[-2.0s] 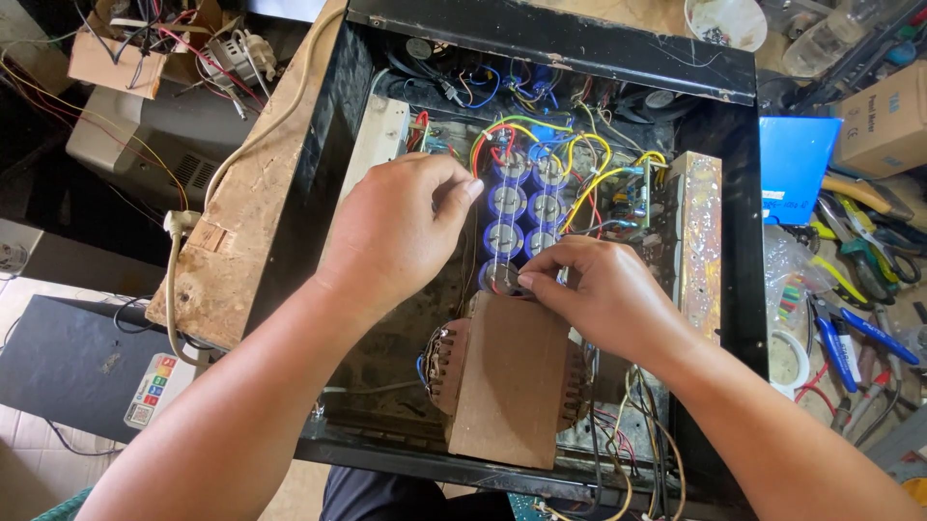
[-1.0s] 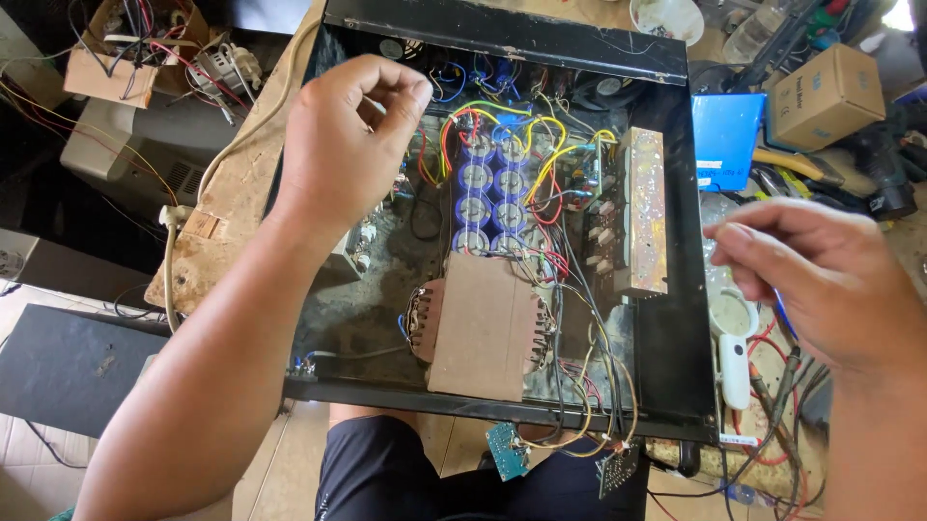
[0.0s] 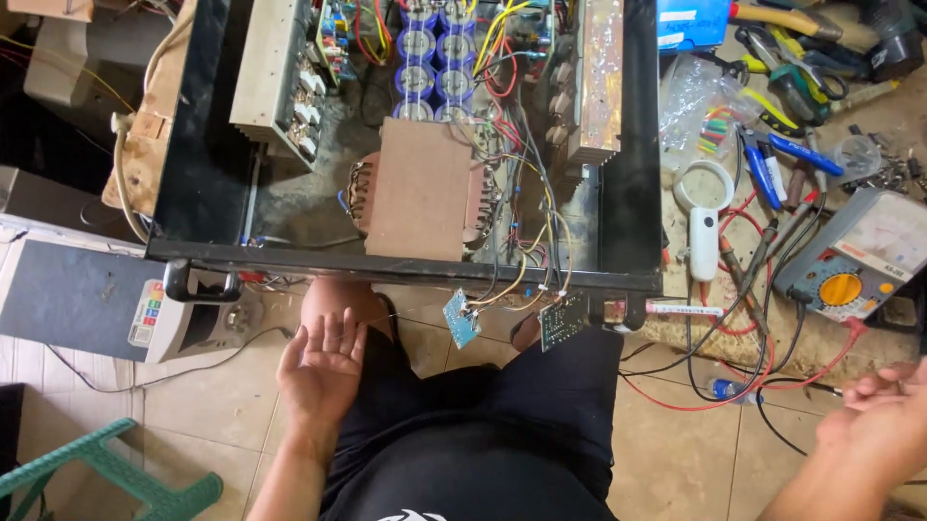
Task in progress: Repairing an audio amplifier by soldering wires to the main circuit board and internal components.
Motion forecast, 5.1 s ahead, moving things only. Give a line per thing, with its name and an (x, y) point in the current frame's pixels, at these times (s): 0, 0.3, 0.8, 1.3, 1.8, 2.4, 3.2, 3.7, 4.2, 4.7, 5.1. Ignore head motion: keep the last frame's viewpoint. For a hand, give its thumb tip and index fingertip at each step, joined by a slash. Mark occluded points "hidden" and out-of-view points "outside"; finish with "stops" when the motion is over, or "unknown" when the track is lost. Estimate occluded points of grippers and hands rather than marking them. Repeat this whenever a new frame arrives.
small teal circuit board: (461, 318) (461, 318) (456, 317) (458, 342) (464, 352) (472, 356) (479, 349) (484, 352) (488, 347) (496, 352) (499, 355)
thin solder wire: (362, 323) (326, 373) (292, 401) (279, 424) (315, 347) (367, 337) (401, 284) (398, 292) (407, 294) (416, 303) (422, 309)
left hand: (307, 330)/(316, 321) (264, 378)/(276, 372) (214, 392)/(233, 389) (206, 380)/(222, 371) (288, 361)/(304, 352) (357, 348)/(365, 373) (432, 342)/(389, 325) (434, 343)/(392, 327) (446, 345)/(400, 328) (455, 353)/(409, 336) (455, 356)/(414, 344)
right hand: (921, 377)/(894, 377) (616, 382)/(606, 375) (470, 341)/(473, 319) (476, 365)/(476, 346) (481, 371)/(480, 353) (488, 374)/(482, 362) (510, 365)/(502, 351) (507, 366)/(498, 350) (501, 364)/(491, 346) (504, 369)/(498, 348) (494, 372)/(494, 358)

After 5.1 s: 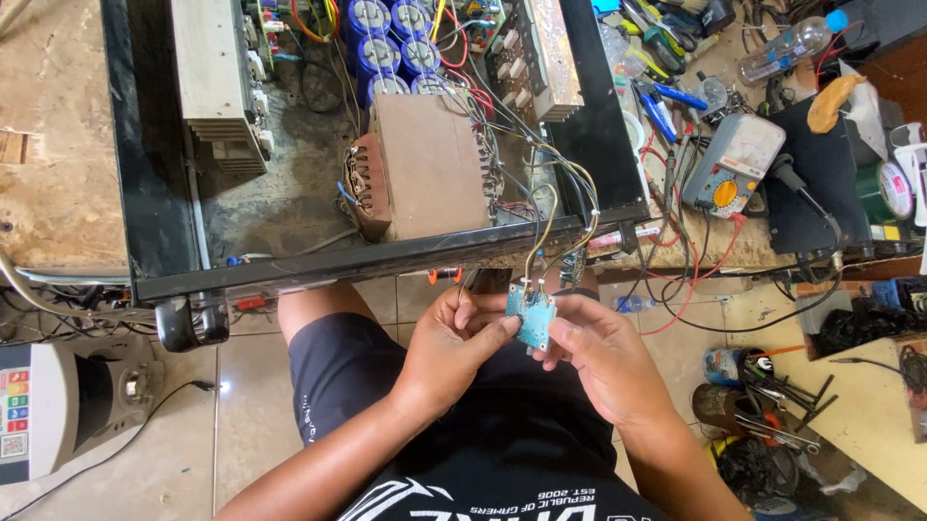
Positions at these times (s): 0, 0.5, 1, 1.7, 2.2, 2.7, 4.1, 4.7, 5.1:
small teal circuit board: (530, 316) (528, 321) (520, 326) (503, 315) (500, 303) (489, 284) (489, 284) hidden hidden
black soldering iron: (789, 175) (789, 175) (789, 175) (789, 175) (789, 175) (789, 175) outside outside outside
thin solder wire: (462, 291) (455, 295) (450, 300) (437, 302) (436, 302) hidden (320, 137) (347, 207) (348, 198)
left hand: (509, 325)/(465, 326) (510, 330)/(457, 334) (498, 334)/(447, 341) (482, 324)/(433, 340) (475, 319)/(429, 335) (311, 344)/(300, 359) outside (374, 34)/(367, 50) (382, 29)/(371, 43)
right hand: (554, 326)/(541, 316) (557, 324)/(534, 319) (545, 331)/(526, 320) (461, 73)/(458, 82) (471, 86)/(455, 92) (773, 98)/(769, 83) outside outside outside

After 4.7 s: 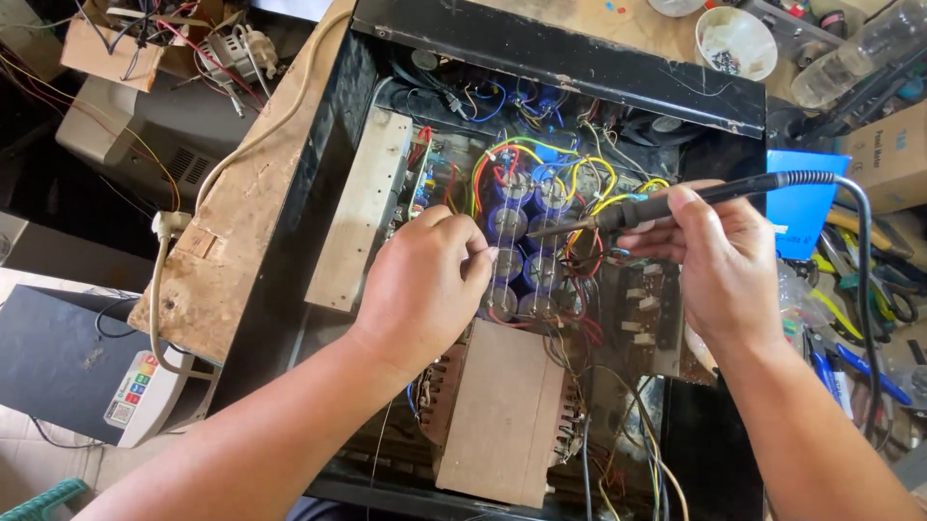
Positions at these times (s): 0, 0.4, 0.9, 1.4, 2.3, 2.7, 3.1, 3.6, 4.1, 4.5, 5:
black soldering iron: (659, 205) (690, 206) (659, 217) (645, 219) (644, 220) (645, 219) (644, 219) (643, 221) (643, 220) (644, 220) (653, 216)
right hand: (680, 193)/(659, 209) (716, 189)/(687, 208) (667, 206)/(652, 216) (655, 206)/(635, 227) (657, 207)/(631, 230) (660, 205)/(634, 225) (658, 204)/(632, 228) (656, 206)/(633, 227) (657, 207)/(635, 224) (656, 207)/(634, 226) (676, 201)/(661, 213)

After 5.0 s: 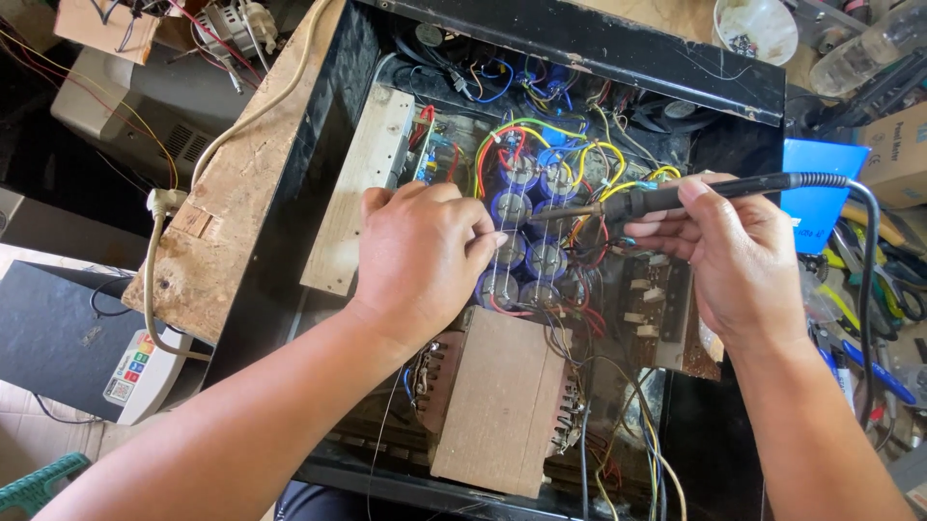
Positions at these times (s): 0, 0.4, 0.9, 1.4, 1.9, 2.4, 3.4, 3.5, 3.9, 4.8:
black soldering iron: (663, 200) (652, 240) (669, 228) (630, 247) (623, 251) stops
thin solder wire: (391, 397) (365, 400) (366, 390) (347, 394) (358, 391) (366, 387) (372, 387) (371, 385) (368, 381) (381, 379)
left hand: (498, 241)/(479, 252) (487, 280)/(468, 282) (478, 260)/(468, 260) (460, 273)/(457, 263) (462, 274)/(459, 263) (463, 272)/(459, 262) (473, 277)/(467, 263) (470, 276)/(465, 261) (459, 271)/(462, 268) (465, 275)/(463, 273)
right hand: (689, 185)/(673, 197) (668, 230)/(645, 232) (698, 218)/(675, 217) (634, 245)/(616, 238) (628, 248)/(609, 244) (629, 249)/(611, 241) stops

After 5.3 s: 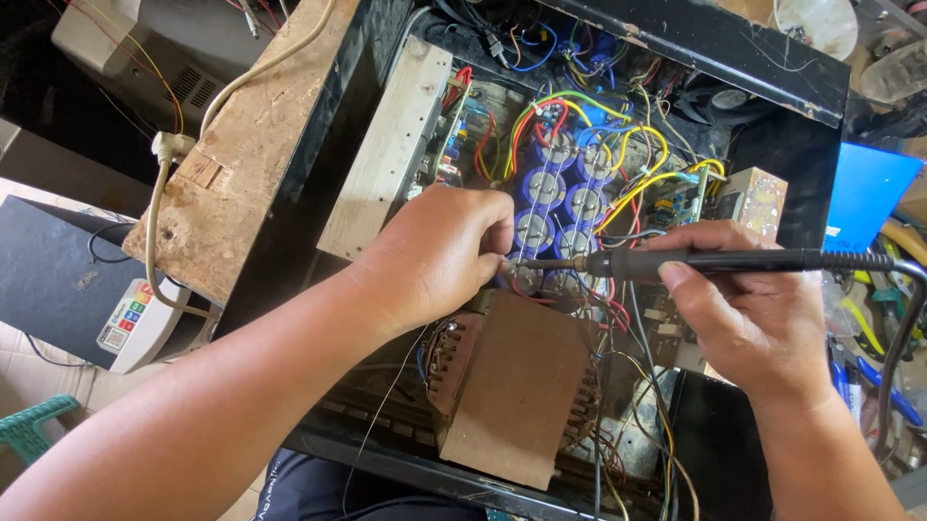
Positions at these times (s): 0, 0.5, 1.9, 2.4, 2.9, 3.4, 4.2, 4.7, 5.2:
black soldering iron: (663, 263) (663, 262) hidden hidden hidden (632, 506) (601, 427) (569, 377) (564, 364)
thin solder wire: (404, 362) (405, 360) (412, 520) (405, 477) hidden hidden hidden hidden hidden
thin black lead wire: (568, 294) (568, 294) (568, 294) (568, 294) (578, 274) (558, 275) (547, 270) (535, 269) (530, 268)
left hand: (492, 260)/(495, 261) (489, 259)/(495, 263) (520, 245)/(521, 249) (597, 222)/(585, 225) (568, 253)/(564, 252) (552, 268)/(561, 285) (539, 268)/(552, 282) stops

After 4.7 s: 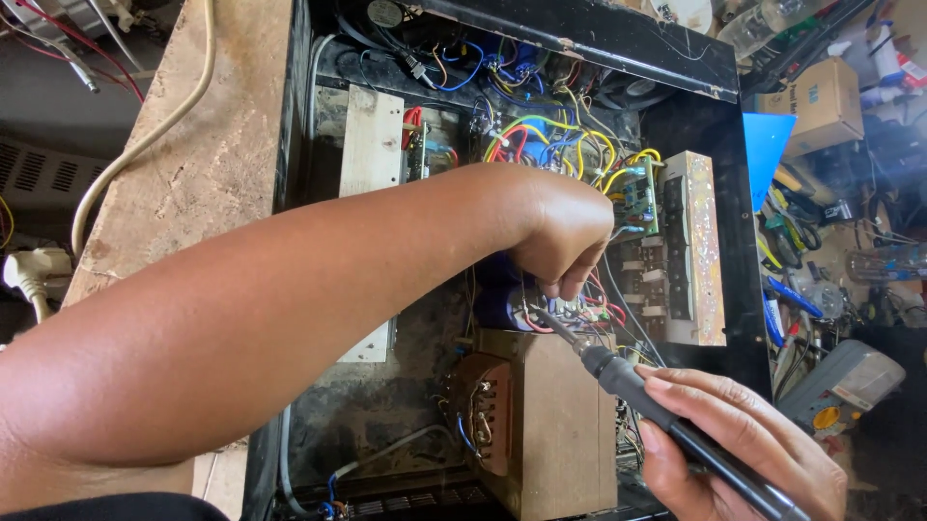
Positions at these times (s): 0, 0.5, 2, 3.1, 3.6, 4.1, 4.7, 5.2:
black soldering iron: (655, 407) (644, 395) (644, 388) (670, 404) outside outside (908, 475) hidden
thin black lead wire: (561, 300) (553, 299) (551, 296) (553, 293) (570, 294) (576, 318) (532, 308) (613, 308)
left hand: (545, 292)/(560, 300) (541, 286)/(558, 301) (537, 295)/(560, 295) (537, 291)/(558, 291) (544, 291)/(563, 293) (517, 285)/(526, 306) (480, 287)/(491, 289) (549, 297)/(564, 291)
right hand: (645, 418)/(658, 381) (633, 403)/(638, 366) (637, 396)/(646, 360) (678, 420)/(685, 387) unknown

